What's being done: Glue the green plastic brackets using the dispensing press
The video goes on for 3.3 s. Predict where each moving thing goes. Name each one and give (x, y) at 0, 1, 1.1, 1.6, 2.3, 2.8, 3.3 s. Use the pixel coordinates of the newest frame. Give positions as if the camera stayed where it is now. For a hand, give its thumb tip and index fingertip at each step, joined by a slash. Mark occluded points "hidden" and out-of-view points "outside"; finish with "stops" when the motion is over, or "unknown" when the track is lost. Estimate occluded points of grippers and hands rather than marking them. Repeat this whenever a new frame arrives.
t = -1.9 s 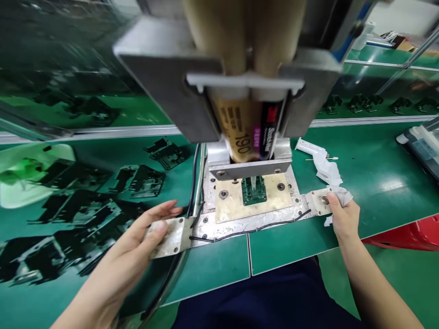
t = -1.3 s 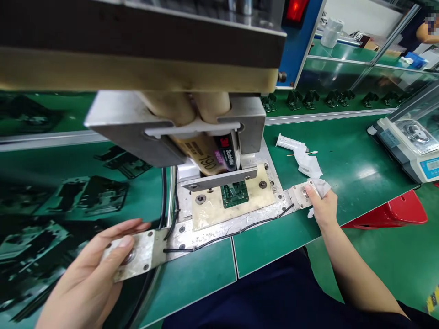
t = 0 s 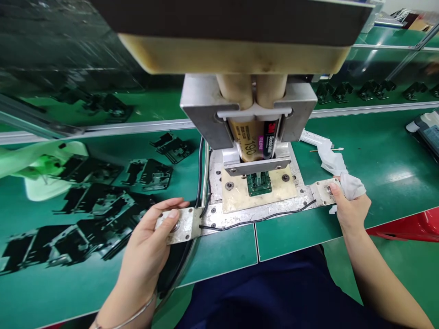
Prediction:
white wiping tissue: (351, 187) (351, 187) (351, 187) (351, 187) (351, 186) (356, 188) (291, 283)
green plastic bracket: (259, 184) (259, 184) (259, 184) (259, 184) (259, 184) (243, 233) (252, 322)
left hand: (183, 209)/(181, 201) (183, 207)/(182, 201) (183, 208)/(181, 200) (183, 208)/(182, 200) (259, 199)/(247, 164) (249, 200)/(255, 221) (273, 271)/(277, 298)
right hand: (330, 183)/(337, 178) (330, 183)/(336, 178) (330, 183)/(337, 178) (330, 183)/(337, 178) (331, 183)/(336, 179) (338, 186)/(345, 182) outside/(306, 296)

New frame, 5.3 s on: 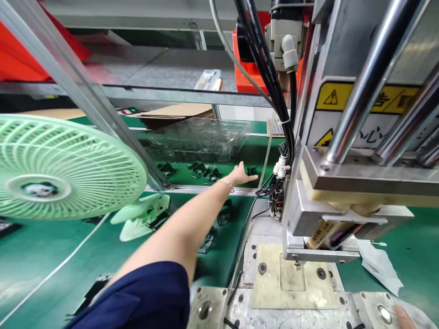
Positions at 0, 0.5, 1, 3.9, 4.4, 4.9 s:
white wiping tissue: hidden (420, 322) (421, 318) hidden hidden (399, 304)
green plastic bracket: hidden hidden (283, 310) (290, 264) stops

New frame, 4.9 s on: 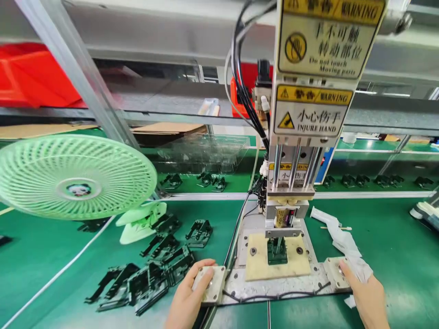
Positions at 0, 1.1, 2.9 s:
white wiping tissue: (360, 271) (367, 270) outside
green plastic bracket: (276, 250) (276, 250) outside
left hand: (213, 263)/(214, 263) (253, 262)/(241, 240) outside/(275, 284)
right hand: (341, 258)/(347, 261) (344, 262)/(352, 262) outside

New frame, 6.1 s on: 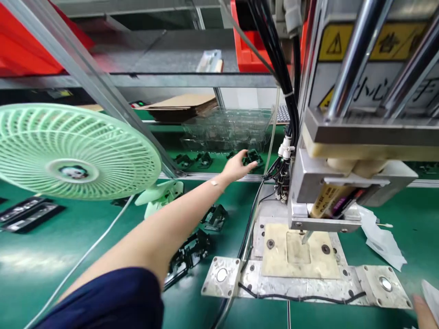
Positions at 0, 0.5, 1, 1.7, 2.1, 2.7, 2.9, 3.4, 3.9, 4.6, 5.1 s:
white wiping tissue: hidden hidden (435, 305) (429, 293) (411, 275) (414, 279) (415, 280) (412, 278) (409, 280) (414, 282) (418, 279)

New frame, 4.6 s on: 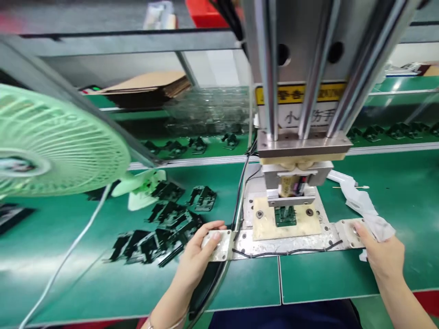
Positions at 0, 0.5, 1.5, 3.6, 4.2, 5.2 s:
white wiping tissue: (379, 228) (382, 226) (380, 226) (402, 320) (290, 311) (388, 237)
green plastic bracket: (285, 216) (285, 216) (285, 216) (276, 307) (286, 288) hidden
left hand: (222, 229)/(222, 224) (222, 230)/(223, 224) (243, 226)/(231, 207) outside/(275, 275) outside/(287, 270) unknown
right hand: (354, 222)/(362, 220) (356, 219)/(364, 216) (353, 219)/(361, 216) (372, 320)/(368, 293) (300, 325)/outside (369, 226)/(374, 231)

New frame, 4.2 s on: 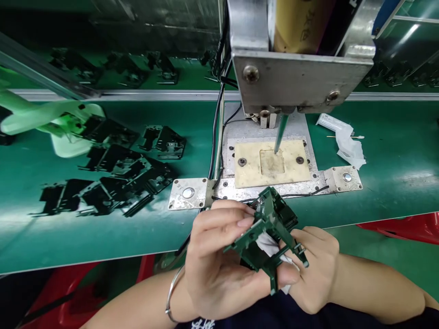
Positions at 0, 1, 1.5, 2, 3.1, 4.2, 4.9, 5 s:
white wiping tissue: (273, 249) (367, 185) (367, 184) (366, 183) (362, 177) hidden (365, 177) (365, 177)
green plastic bracket: hidden hidden hidden (211, 167) (271, 162) stops
green plastic bracket: hidden hidden hidden hidden (159, 165) (177, 149) (190, 147) (190, 147)
right hand: (283, 260)/(283, 282) (352, 176)/(354, 181) unknown

